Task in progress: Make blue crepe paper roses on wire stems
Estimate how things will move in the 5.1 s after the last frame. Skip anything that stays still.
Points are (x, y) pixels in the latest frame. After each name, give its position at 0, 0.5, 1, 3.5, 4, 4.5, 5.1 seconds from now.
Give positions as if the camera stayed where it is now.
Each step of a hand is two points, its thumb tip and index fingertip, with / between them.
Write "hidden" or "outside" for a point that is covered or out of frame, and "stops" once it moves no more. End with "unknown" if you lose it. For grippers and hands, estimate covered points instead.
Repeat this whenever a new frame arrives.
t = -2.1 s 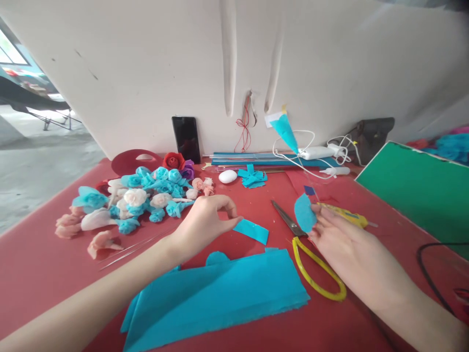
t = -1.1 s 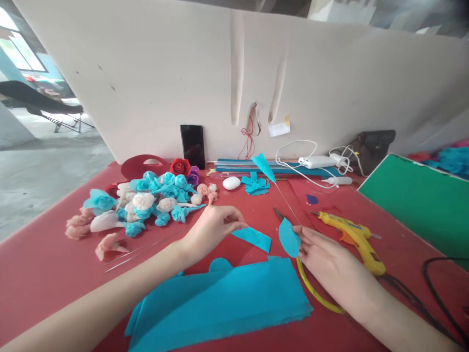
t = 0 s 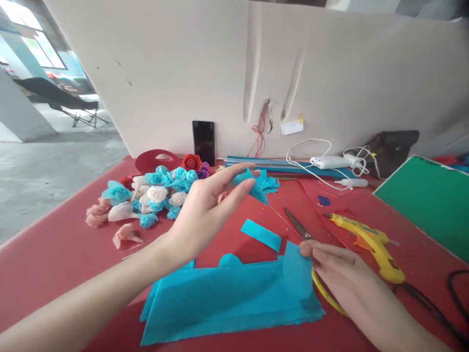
blue crepe paper rose bud on wire stem: (251, 186) (269, 167) (276, 160) (265, 209) (262, 204) (270, 218) (283, 239)
blue crepe paper petal: (297, 268) (301, 251) (286, 231) (281, 209) (278, 207) (284, 223) (299, 244)
left hand: (253, 179)/(259, 167) (252, 202)/(262, 184) (292, 239)/(310, 245) (275, 235)/(281, 232) unknown
right hand: (319, 252)/(312, 247) (327, 243)/(314, 239) (328, 242)/(311, 242) (338, 242)/(341, 241) (335, 239)/(333, 245) (312, 261)/(293, 239) (304, 260)/(301, 287)

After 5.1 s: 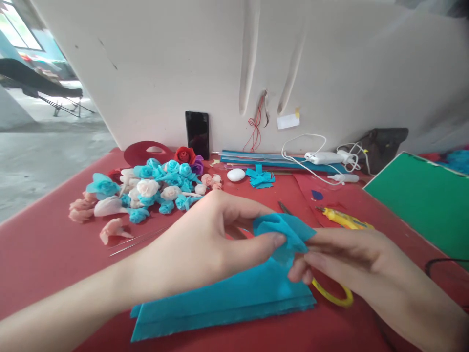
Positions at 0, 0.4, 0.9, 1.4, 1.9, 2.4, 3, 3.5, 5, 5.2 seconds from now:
blue crepe paper rose bud on wire stem: (278, 233) (294, 229) (293, 244) (287, 239) (281, 234) (279, 232) (279, 229) (279, 225) (281, 229) (281, 233)
blue crepe paper petal: (295, 238) (307, 235) (303, 230) (302, 232) (302, 230) (301, 230) (300, 227) (299, 226) (302, 230) (305, 233)
left hand: (291, 241)/(305, 257) (274, 210)/(287, 222) (292, 263)/(298, 255) (292, 264)/(301, 258) (304, 268)/(313, 265) (302, 269)/(307, 259) (299, 259)/(301, 254) (298, 247)/(297, 248) (296, 251)/(297, 251) (296, 260)/(305, 260)
right hand: (299, 253)/(296, 280) (306, 257)/(305, 276) (298, 260)/(288, 260) (292, 261)/(283, 259) (293, 261)/(272, 249) (300, 257)/(283, 247) (301, 257)/(282, 250) (295, 256)/(287, 252) (295, 243)/(296, 254) (294, 247)/(297, 260)

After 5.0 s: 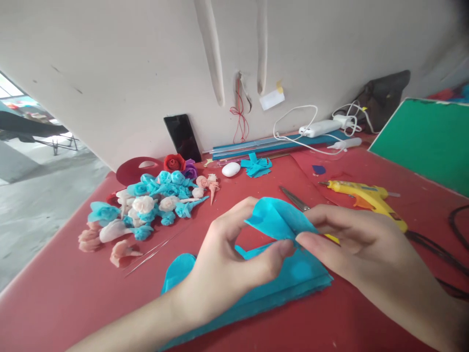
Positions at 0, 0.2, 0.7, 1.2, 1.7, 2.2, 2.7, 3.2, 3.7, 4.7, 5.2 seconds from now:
blue crepe paper rose bud on wire stem: (273, 220) (272, 225) (272, 218) (275, 219) (277, 220) (276, 218) (275, 219) (275, 218) (274, 217) (268, 205) (268, 210)
blue crepe paper petal: (295, 217) (297, 220) (295, 215) (296, 213) (295, 217) (296, 211) (294, 217) (295, 213) (300, 216) (287, 198) (290, 208)
left hand: (291, 241)/(292, 241) (292, 251)/(300, 251) (291, 242)/(296, 248) (296, 248)/(297, 251) (302, 249)/(311, 246) (306, 255)/(311, 248) (300, 245)/(309, 239) (302, 241)/(314, 242) (301, 241)/(314, 236) (295, 239)/(292, 241) (284, 233)/(290, 245)
right hand: (289, 232)/(292, 244) (288, 237)/(293, 252) (308, 224)/(308, 227) (323, 228)/(302, 230) (317, 232)/(304, 234) (316, 231)/(313, 236) (322, 239)/(313, 244) (315, 228)/(304, 231) (319, 179)/(335, 208) (287, 234)/(295, 260) (284, 241)/(296, 269)

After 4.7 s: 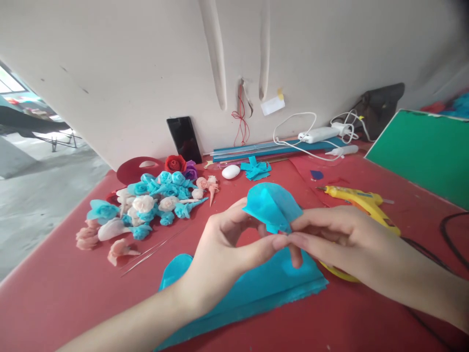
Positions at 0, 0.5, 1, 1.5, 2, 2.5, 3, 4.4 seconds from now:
blue crepe paper rose bud on wire stem: (267, 207) (266, 212) (267, 208) (265, 207) (278, 200) (268, 214) (270, 220) (272, 235)
blue crepe paper petal: (285, 201) (288, 211) (285, 206) (271, 196) (277, 186) (285, 196) (292, 213) (275, 237)
left hand: (291, 240)/(288, 242) (281, 234)/(287, 246) (276, 239)/(287, 247) (286, 227)/(270, 215) (263, 210)/(240, 215) (289, 236)/(301, 241) (287, 246)/(287, 249) (284, 245)/(286, 231)
right hand: (284, 235)/(291, 261) (281, 242)/(292, 270) (283, 233)/(299, 265) (289, 233)/(303, 264) (296, 222)/(301, 250) (299, 240)/(296, 263) (292, 246)/(302, 277) unknown

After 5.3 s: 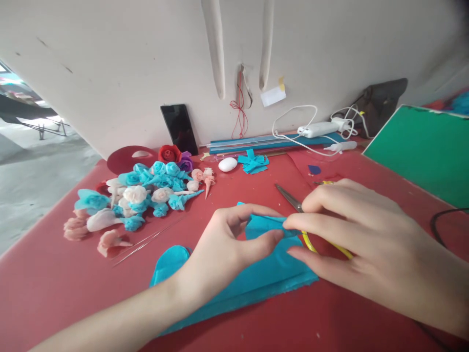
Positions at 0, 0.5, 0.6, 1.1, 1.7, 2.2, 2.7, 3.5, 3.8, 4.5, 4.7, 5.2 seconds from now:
left hand: (287, 231)/(289, 223) (285, 234)/(287, 223) (285, 235)/(288, 224) (283, 238)/(287, 226) (281, 233)/(285, 223) (281, 231)/(281, 225) (277, 230)/(279, 226) (273, 230)/(274, 216) (274, 236)/(282, 225) (275, 237)/(281, 226) (274, 236)/(282, 224) (277, 234)/(282, 218)
right hand: (296, 240)/(291, 232) (296, 238)/(292, 235) (300, 231)/(294, 238) (299, 220)/(301, 238) (314, 191)/(304, 183) (294, 239)/(292, 222) (290, 231)/(288, 231) (291, 224)/(282, 225) (291, 227)/(285, 234) (296, 225)/(290, 236) (298, 223)/(290, 233) (305, 230)/(288, 230)

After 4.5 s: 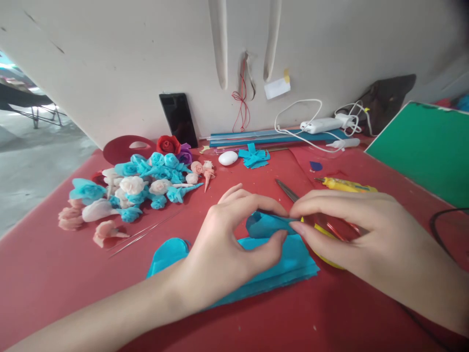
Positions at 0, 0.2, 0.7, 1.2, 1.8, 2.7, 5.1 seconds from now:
blue crepe paper rose bud on wire stem: (265, 224) (264, 223) (263, 223) (264, 222) (265, 217) (264, 216) (247, 193)
blue crepe paper petal: (265, 225) (264, 224) (263, 223) (264, 223) (265, 217) (264, 216) (247, 193)
left hand: (277, 231)/(283, 220) (276, 230)/(284, 217) (279, 228)/(285, 212) (287, 227)/(287, 211) (287, 227)/(291, 218) (287, 221)/(288, 214) (274, 196)/(273, 200)
right hand: (299, 219)/(293, 230) (301, 216)/(294, 226) (309, 224)/(291, 224) (301, 221)/(288, 222) (305, 217)/(290, 218) (300, 216)/(295, 213) (353, 214)/(349, 205)

